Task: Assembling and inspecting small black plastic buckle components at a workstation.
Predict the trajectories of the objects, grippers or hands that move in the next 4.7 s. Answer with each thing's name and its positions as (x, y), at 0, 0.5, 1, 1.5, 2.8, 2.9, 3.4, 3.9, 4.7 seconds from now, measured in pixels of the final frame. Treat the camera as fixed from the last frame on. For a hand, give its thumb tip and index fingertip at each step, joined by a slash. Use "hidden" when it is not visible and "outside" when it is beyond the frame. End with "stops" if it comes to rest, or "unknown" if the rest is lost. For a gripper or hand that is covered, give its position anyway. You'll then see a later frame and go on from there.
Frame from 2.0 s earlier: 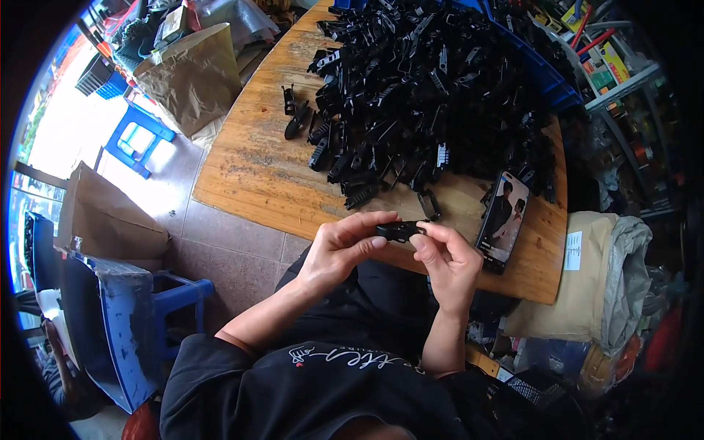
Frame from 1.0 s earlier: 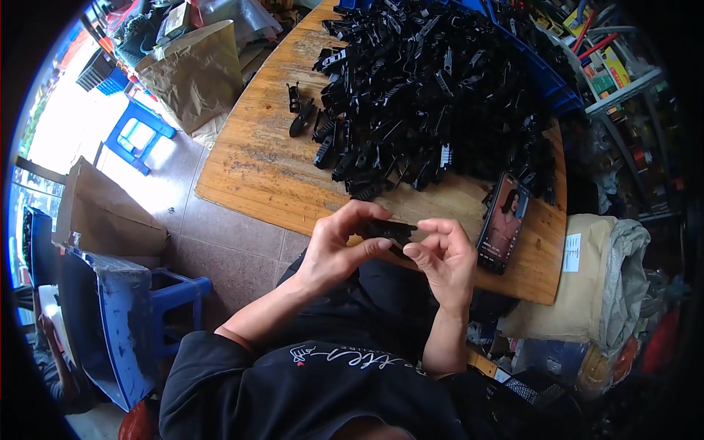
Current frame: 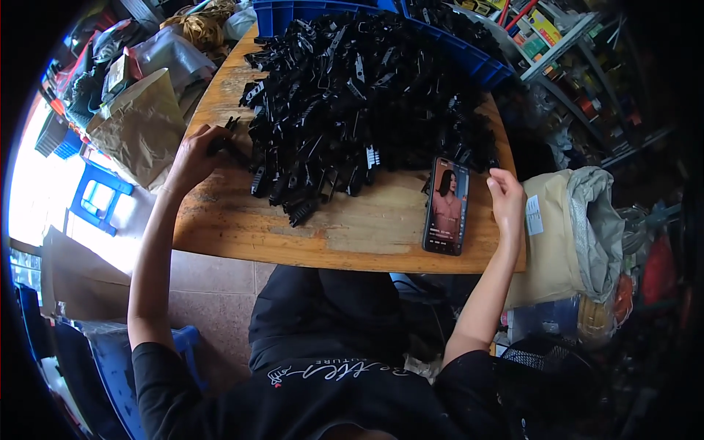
black plastic clip body: (217, 144) (171, 182) (259, 232) (272, 234) (290, 244) (290, 243) (261, 237) (299, 250) (191, 177)
black plastic clip body: (236, 153) (209, 164) (304, 227) (320, 235) (335, 229) (334, 228) (302, 224) (331, 245) (201, 175)
black plastic buckle frame: hidden hidden (360, 212) (360, 212) hidden hidden (362, 211) (352, 246) hidden
small metal spring clip: hidden hidden hidden (490, 203) (350, 218) (349, 218) hidden hidden hidden
left hand: (222, 153)/(227, 135) (189, 180)/(194, 165) (278, 241)/(284, 221) (289, 243)/(296, 228) (316, 247)/(313, 225) (319, 248)/(316, 225) (291, 243)/(291, 216) (326, 258)/(331, 234) (222, 180)/(217, 160)
right hand: (489, 179)/(490, 172) (481, 209)/(484, 208) (506, 172)/(510, 164) (492, 205)/(499, 197) (353, 225)/(356, 217) (343, 229)/(349, 216) (362, 226)/(358, 201) (355, 262)/(359, 235) (408, 212)/(420, 190)

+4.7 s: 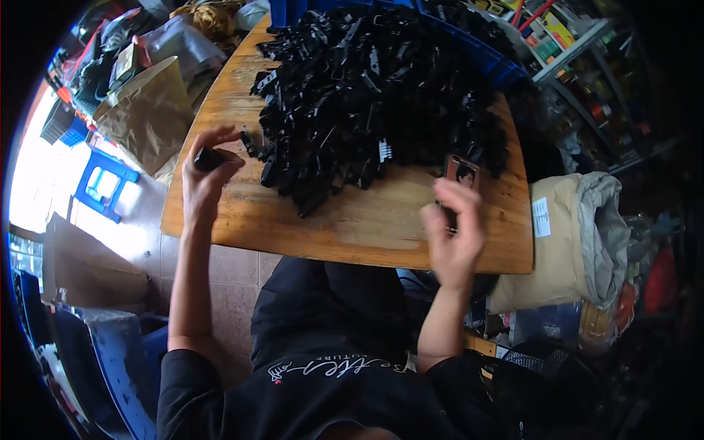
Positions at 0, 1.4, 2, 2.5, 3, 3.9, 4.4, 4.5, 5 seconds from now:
black plastic clip body: (205, 161) (287, 226) (312, 235) (293, 241) (262, 229) (296, 242) (242, 210) (246, 162) hidden
black plastic clip body: (215, 158) (304, 223) (325, 234) (307, 239) (274, 225) (309, 241) (250, 204) (253, 157) hidden
black plastic clip body: (249, 143) (338, 219) (365, 230) (345, 236) (311, 207) (334, 243) (259, 192) (262, 146) hidden
black plastic buckle frame: hidden hidden hidden hidden (351, 213) (352, 254) hidden hidden hidden
small metal spring clip: hidden (508, 180) (380, 238) hidden hidden hidden hidden hidden hidden
left hand: (236, 165)/(233, 145) (315, 236)/(326, 208) (353, 251)/(353, 222) (331, 250)/(328, 229) (301, 235)/(296, 204) (333, 256)/(325, 224) (235, 177)/(254, 167) (239, 127)/(259, 123) outside
right hand: (426, 210)/(440, 188) (502, 193)/(504, 192) (394, 235)/(398, 224) (370, 220)/(373, 197) (358, 226)/(359, 216) (354, 263)/(355, 250) (496, 210)/(501, 207) (491, 217)/(497, 211) (511, 231)/(511, 230)

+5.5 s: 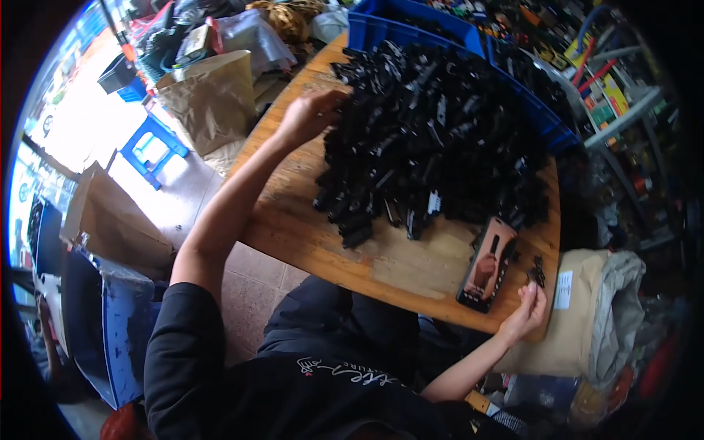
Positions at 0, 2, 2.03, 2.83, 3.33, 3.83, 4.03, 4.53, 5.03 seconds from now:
black plastic clip body: hidden (373, 262) (374, 263) (341, 253) (277, 116) (285, 121) (256, 126) (334, 251) (335, 256)
black plastic clip body: hidden (308, 130) (308, 130) (308, 130) (308, 130) (307, 120) (290, 118) (376, 252) (370, 248)
black plastic buckle frame: hidden (387, 279) (387, 279) (350, 267) hidden hidden hidden hidden hidden
small metal spring clip: hidden hidden hidden hidden hidden (516, 261) (530, 276) (392, 270) (406, 258)
left hand: (337, 117)/(344, 92) (359, 273)/(369, 245) (361, 275)/(371, 247) (330, 240)/(344, 239) (288, 123)/(285, 117) (290, 126)/(291, 117) (274, 133)/(277, 119) (356, 262)/(363, 238) (359, 265)/(365, 238)
right hand: (533, 286)/(532, 282) (400, 287)/(398, 267) (400, 287)/(396, 268) (347, 276)/(355, 264) (540, 282)/(541, 278) (518, 268)/(521, 264) (526, 283)/(530, 281) (391, 282)/(399, 274) (418, 268)/(420, 258)

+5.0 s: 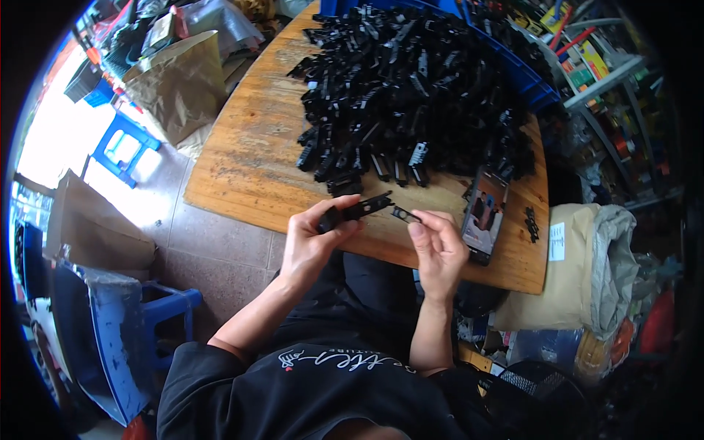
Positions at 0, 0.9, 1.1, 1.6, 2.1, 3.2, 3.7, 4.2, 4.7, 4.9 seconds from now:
black plastic clip body: (328, 220) (304, 208) (330, 217) (354, 233) (297, 220) hidden (331, 228) (327, 213) (315, 215) (316, 216)
black plastic clip body: (366, 206) (340, 197) (366, 216) (383, 236) (310, 216) hidden (351, 224) (359, 210) (344, 210) (342, 212)
black plastic clip body: hidden hidden hidden hidden hidden (274, 120) (374, 211) (365, 227) (367, 224) (379, 229)
black plastic buckle frame: (399, 170) (409, 183) (420, 225) (399, 238) (329, 222) hidden hidden hidden hidden hidden
left hand: (354, 226)/(357, 198) (332, 217)/(334, 189) (354, 233)/(363, 204) (377, 244)/(381, 222) (304, 192)/(311, 181) (274, 126)/(278, 112) (362, 236)/(356, 217) (361, 225)/(363, 207) (356, 230)/(356, 209) (358, 239)/(353, 216)
right hand: (417, 224)/(417, 214) (411, 200)/(419, 198) (415, 244)/(433, 202) (384, 252)/(401, 224) (333, 242)/(339, 208) (360, 246)/(360, 238) (360, 225)/(373, 193) (371, 236)/(381, 212) (384, 238)/(387, 223) (442, 229)/(450, 215)

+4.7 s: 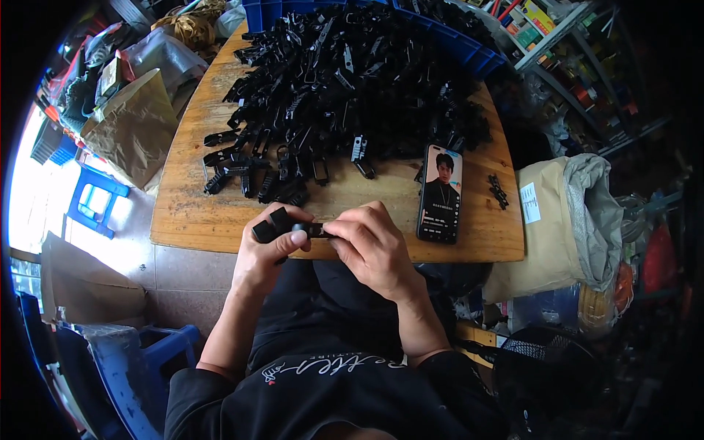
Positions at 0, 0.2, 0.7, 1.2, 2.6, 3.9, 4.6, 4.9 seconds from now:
black plastic clip body: (264, 232) (266, 233) (278, 236) (275, 232) (269, 237) (287, 245) (255, 203) (282, 0)
black plastic clip body: (282, 222) (283, 225) (295, 229) (290, 223) (285, 225) (302, 230) (269, 187) outside
black plastic clip body: (315, 230) (329, 232) (340, 237) (337, 225) (320, 225) (333, 230) (315, 198) outside
black plastic buckle frame: hidden hidden hidden hidden hidden (348, 233) (320, 202) hidden
left hand: (304, 238)/(303, 218) (309, 246)/(302, 225) (320, 249)/(315, 232) (312, 237)/(312, 221) (306, 235)/(305, 217) (323, 241)/(318, 220) (290, 193)/(284, 180) outside
right hand: (335, 239)/(332, 225) (394, 218)/(398, 202) (487, 186)/(488, 181) (501, 186)/(504, 183) (341, 207)/(350, 194) (346, 245)/(357, 222) (385, 213)/(384, 179) (479, 210)/(482, 202)

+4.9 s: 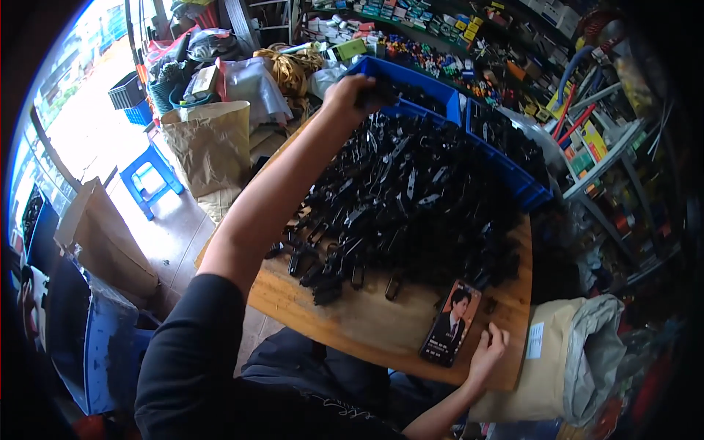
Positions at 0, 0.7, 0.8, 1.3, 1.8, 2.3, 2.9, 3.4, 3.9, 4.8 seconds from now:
black plastic clip body: hidden hidden hidden hidden (355, 313) (364, 331) (346, 287) (343, 298) (357, 305) (357, 308)
black plastic buckle frame: (393, 288) (393, 288) (393, 288) (393, 288) (393, 288) (393, 288) (393, 288) (393, 288) (393, 288) (357, 328)
left hand: (370, 75)/(369, 75) (313, 203)/(317, 183) (300, 193)/(305, 178) (299, 248)/(313, 240) (335, 322)/(351, 315) (349, 333)/(373, 321) (332, 296)/(338, 275) (324, 302)/(335, 286) (340, 308)/(349, 291) (337, 317)/(349, 294)
right hand: (487, 333)/(492, 326) (507, 329)/(511, 330) (507, 330)/(505, 330) outside/(448, 434) outside outside outside (390, 310)/(386, 308) (369, 309)/(375, 304) (372, 330)/(368, 325)

